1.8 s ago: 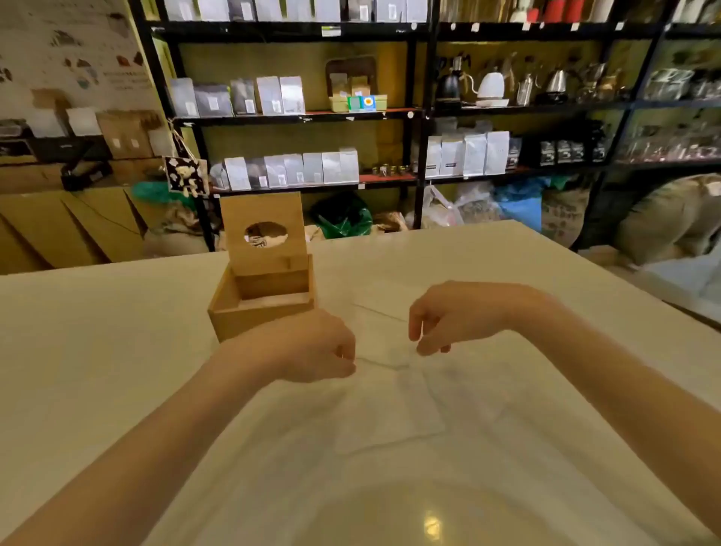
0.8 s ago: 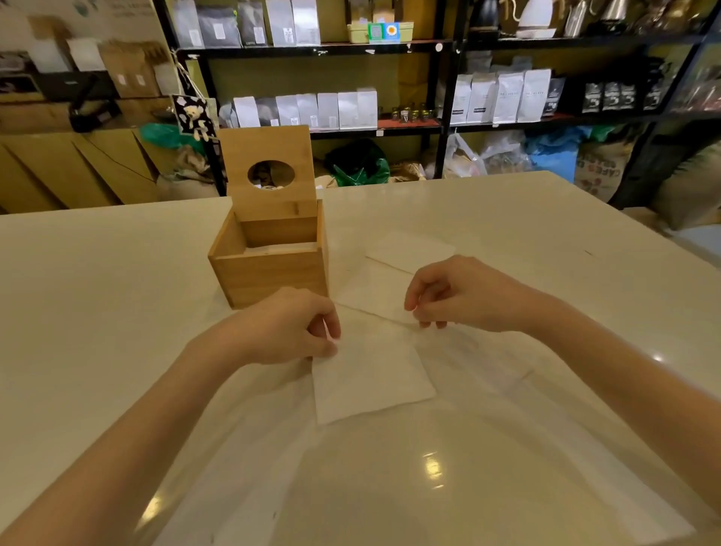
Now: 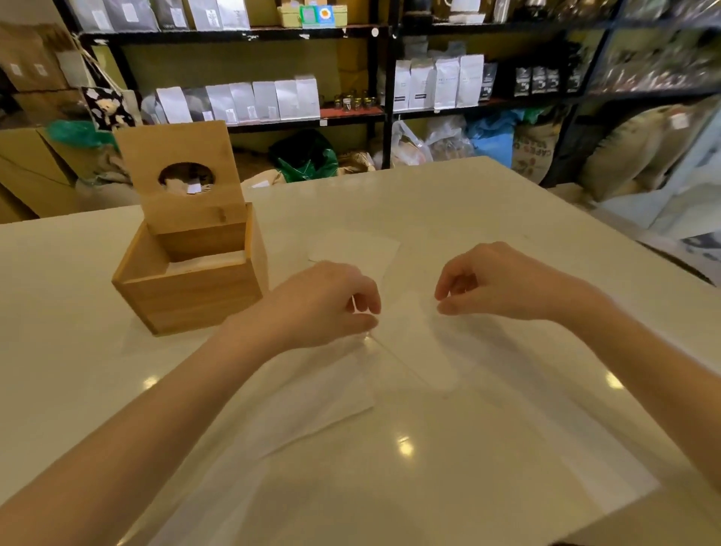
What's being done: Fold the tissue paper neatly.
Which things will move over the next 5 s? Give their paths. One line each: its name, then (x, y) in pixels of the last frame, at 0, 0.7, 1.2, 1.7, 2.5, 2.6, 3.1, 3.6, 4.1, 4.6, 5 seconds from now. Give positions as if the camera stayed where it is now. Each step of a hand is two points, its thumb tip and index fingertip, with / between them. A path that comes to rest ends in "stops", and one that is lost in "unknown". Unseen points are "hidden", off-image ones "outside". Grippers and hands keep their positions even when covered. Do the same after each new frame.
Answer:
white tissue sheet: (426, 341) (440, 338) (436, 295) (310, 381) (306, 398) stops
white tissue sheet: (319, 298) (319, 298) (319, 298) (319, 298) (319, 298) (319, 298) (319, 298) (319, 298) (342, 296) (340, 297) (317, 294)
left hand: (381, 315)/(384, 305) (429, 286)/(427, 290) (392, 283)/(397, 265) (274, 369)/(275, 359) (265, 380)/(268, 363) (264, 382)/(266, 365) (276, 354)/(271, 344) (305, 271)/(321, 265) (309, 269)/(324, 262) (308, 264)/(314, 268) (293, 280)/(294, 264)
right hand: (432, 303)/(431, 299) (486, 333)/(489, 339) (454, 260)/(437, 261) (343, 332)/(337, 337) (341, 346)/(348, 359) (344, 346)/(349, 358) (363, 324)/(367, 328) (375, 271)/(383, 271) (379, 272)/(376, 266) (369, 277)/(370, 274) (351, 265)/(351, 258)

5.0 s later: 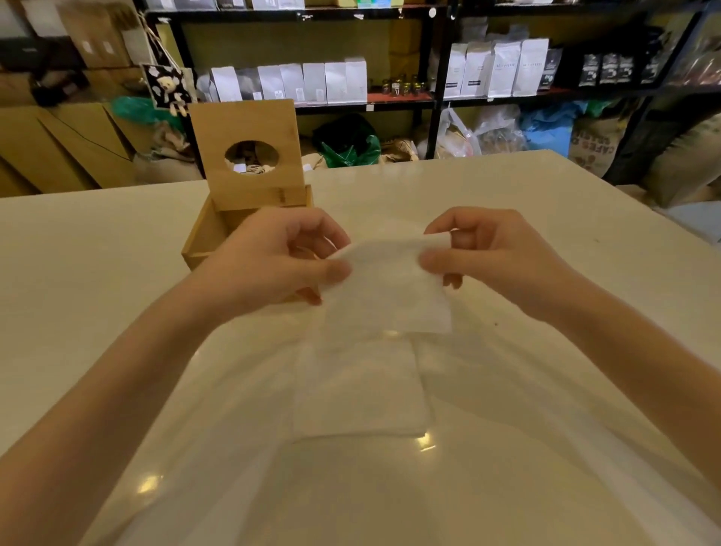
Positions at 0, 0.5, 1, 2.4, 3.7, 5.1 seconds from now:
white tissue sheet: (386, 285) (354, 391) (362, 383) (356, 394) (356, 394) hidden
white tissue sheet: (410, 242) (410, 242) (410, 242) (422, 246) (421, 242) (365, 376)
left hand: (358, 268)/(360, 251) (322, 351)/(324, 347) (323, 341)/(328, 342) (386, 213)/(397, 205) (382, 211)/(387, 210) (322, 359)/(323, 339)
right hand: (417, 257)/(419, 249) (393, 347)/(395, 364) (403, 337)/(399, 352) (451, 220)/(452, 223) (450, 213)/(449, 218) (390, 341)/(378, 328)

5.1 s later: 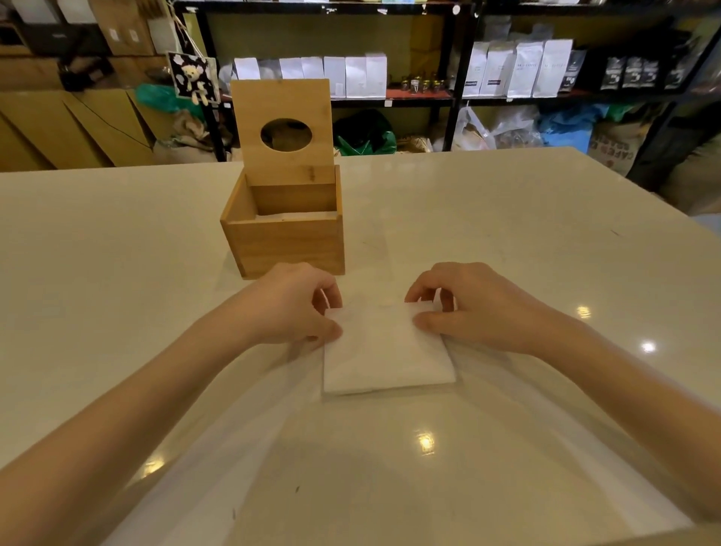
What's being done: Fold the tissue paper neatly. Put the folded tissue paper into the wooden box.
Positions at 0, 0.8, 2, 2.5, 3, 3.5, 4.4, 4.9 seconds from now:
white tissue sheet: hidden (388, 351) (293, 199) (297, 214) (296, 222) hidden hidden hidden
white tissue sheet: hidden (388, 351) (293, 199) (297, 214) (296, 222) hidden hidden hidden
white tissue sheet: hidden (388, 354) (303, 208) (305, 226) (305, 233) hidden hidden hidden
white tissue sheet: (386, 347) (388, 350) (286, 191) (293, 209) (292, 216) (291, 215) (294, 222) (286, 211)
left hand: (347, 327)/(348, 309) (356, 325)/(355, 313) (251, 154)/(251, 158) (264, 188)/(262, 191) (258, 191)/(260, 192) (246, 223)/(256, 207) (271, 223)/(262, 206) (274, 186)/(266, 191)
right hand: (412, 312)/(401, 301) (414, 319)/(412, 315) (326, 150)/(325, 154) (325, 179)/(326, 186) (328, 176)/(331, 192) (310, 222)/(310, 202) (303, 214)/(320, 202) (303, 182)/(304, 184)

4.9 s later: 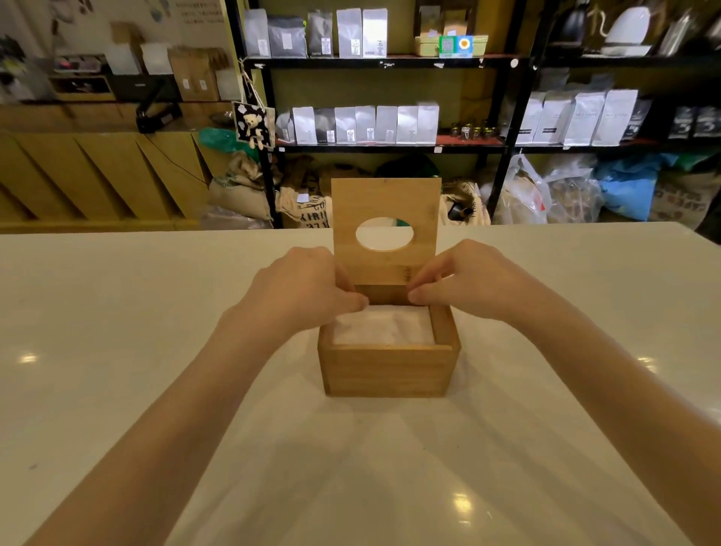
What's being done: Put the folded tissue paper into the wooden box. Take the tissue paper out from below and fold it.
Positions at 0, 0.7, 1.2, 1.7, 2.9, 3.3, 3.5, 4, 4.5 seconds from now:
left hand: (370, 293)/(356, 291) (458, 461)/(434, 363) outside unknown
right hand: (403, 289)/(400, 287) (489, 453)/(486, 370) outside unknown

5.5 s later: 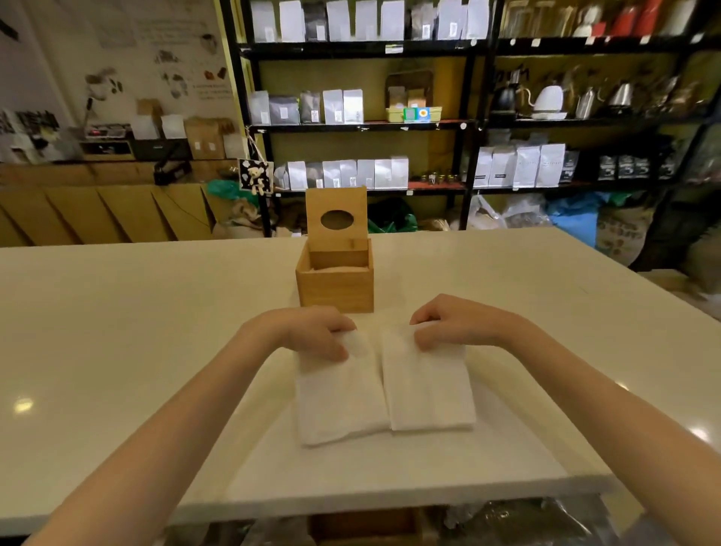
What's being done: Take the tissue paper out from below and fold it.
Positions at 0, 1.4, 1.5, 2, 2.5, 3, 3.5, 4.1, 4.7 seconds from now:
stack of white tissues: (341, 388) (343, 355) (343, 355) (343, 355) (340, 348) (341, 347) (340, 345) (349, 296) (416, 327)
stack of white tissues: (427, 379) (418, 342) (419, 341) (420, 349) stops
left hand: (350, 352)/(352, 352) (402, 342)/(392, 317) (400, 336)/(392, 310) (325, 321)/(324, 311) (328, 338)/(323, 325) (327, 341)/(323, 329) (325, 341)/(324, 319) (342, 276)/(352, 279) (402, 310)/(405, 309)
right hand: (419, 341)/(432, 347) (409, 323)/(404, 315) (407, 318)/(403, 310) (350, 320)/(345, 307) (350, 340)/(355, 330) (349, 339)/(348, 323) (349, 337)/(351, 328) (365, 283)/(356, 285) (421, 311)/(416, 315)

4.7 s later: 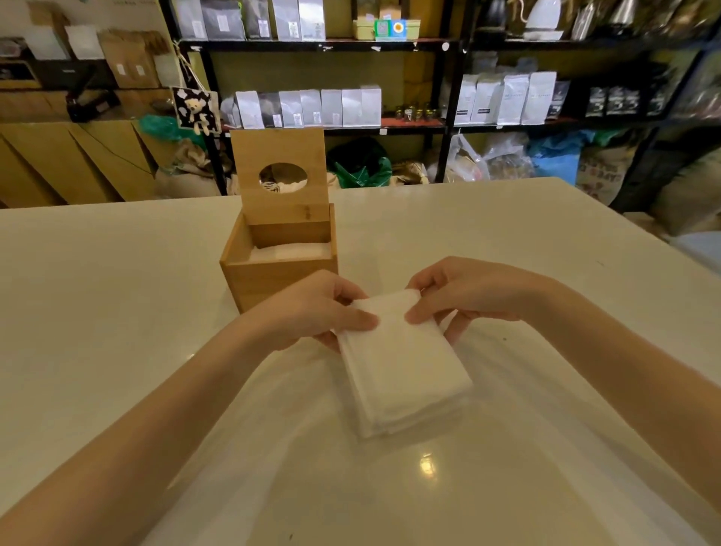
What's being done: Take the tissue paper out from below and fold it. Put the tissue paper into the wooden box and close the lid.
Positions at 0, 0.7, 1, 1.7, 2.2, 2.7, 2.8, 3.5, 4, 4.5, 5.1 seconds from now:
stack of white tissues: (402, 358) (402, 362) (403, 364) (377, 377) (377, 381) (378, 384) (378, 385) (376, 388) (359, 358) (259, 186) (273, 218)
stack of white tissues: (415, 419) (415, 419) (414, 419) (376, 416) (379, 418) (380, 420) (380, 420) (379, 421) (369, 405) (271, 232) (282, 249)
left hand: (380, 319)/(384, 314) (380, 346)/(367, 335) (381, 356)/(376, 336) (378, 386)/(320, 384) (365, 352)/(361, 315) (355, 382)/(356, 334) (356, 381)/(356, 335) (363, 391)/(354, 347) (341, 353)/(337, 336) (257, 174)/(254, 174) (269, 201)/(262, 212)
right hand: (406, 320)/(399, 322) (403, 338)/(383, 308) (405, 352)/(393, 331) (361, 353)/(319, 306) (405, 348)/(392, 314) (398, 383)/(403, 357) (397, 385)/(404, 358) (399, 395)/(419, 369) (389, 339)/(386, 326) (315, 189)/(317, 184) (310, 218)/(328, 219)

